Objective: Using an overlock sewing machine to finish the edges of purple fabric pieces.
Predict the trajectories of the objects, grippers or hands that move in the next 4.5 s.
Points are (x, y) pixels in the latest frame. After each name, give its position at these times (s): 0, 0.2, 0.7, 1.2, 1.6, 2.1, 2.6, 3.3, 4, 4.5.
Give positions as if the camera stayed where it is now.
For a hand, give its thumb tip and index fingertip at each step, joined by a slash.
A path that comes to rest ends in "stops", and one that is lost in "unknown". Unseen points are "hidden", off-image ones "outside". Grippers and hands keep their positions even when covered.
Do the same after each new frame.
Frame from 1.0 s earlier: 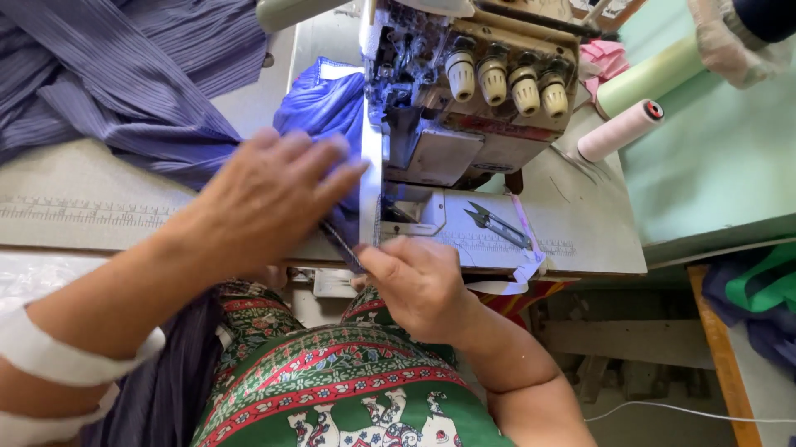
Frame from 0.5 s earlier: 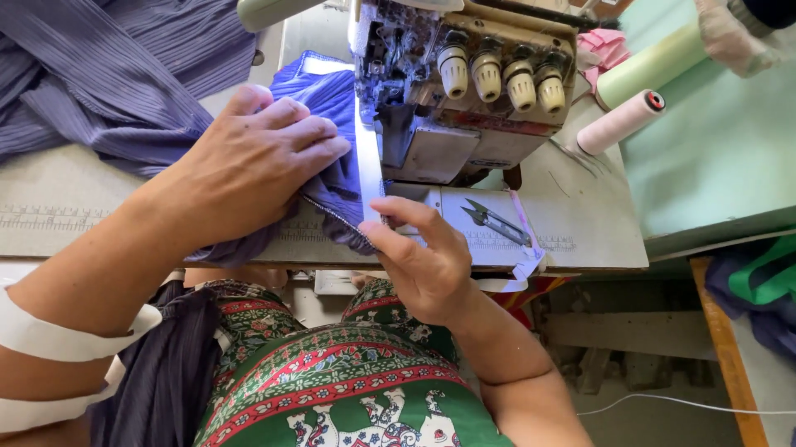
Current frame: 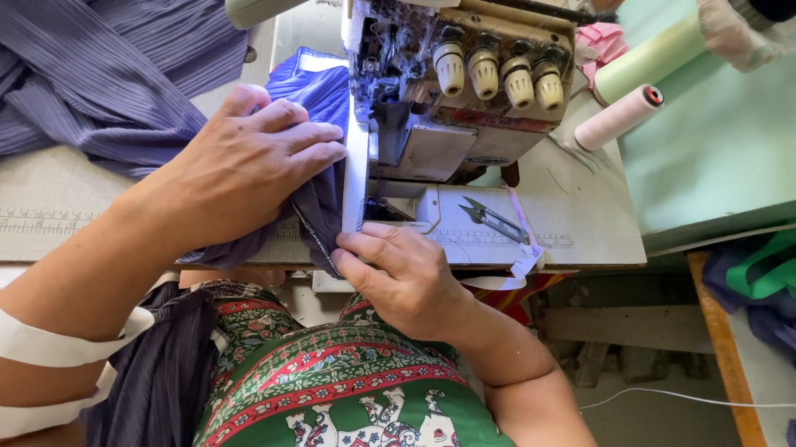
purple ribbed fabric with white trim: (307, 132) (307, 131) (306, 134) (289, 123) (284, 116) (292, 109) (295, 106) (277, 103) (235, 112) (203, 137)
black metal thread snips: (493, 219) (493, 219) (493, 219) (493, 219) (493, 219) (493, 219) (493, 219) (493, 219) (486, 216) (488, 203)
left hand: (307, 174)/(341, 151) (304, 175)/(344, 158) (314, 169)/(343, 148) (309, 132)/(321, 136) (315, 155)/(333, 153) (318, 162)/(344, 145) (320, 160)/(350, 154) (307, 141)/(338, 137) (248, 82)/(283, 53) (270, 151)/(263, 112)
right hand: (353, 262)/(337, 253) (366, 246)/(344, 238) (358, 267)/(338, 254) (360, 211)/(344, 199) (361, 216)/(347, 202) (360, 214)/(346, 203) (363, 221)/(349, 208) (362, 184)/(351, 170) (445, 213)/(442, 195) (488, 215)/(480, 205)

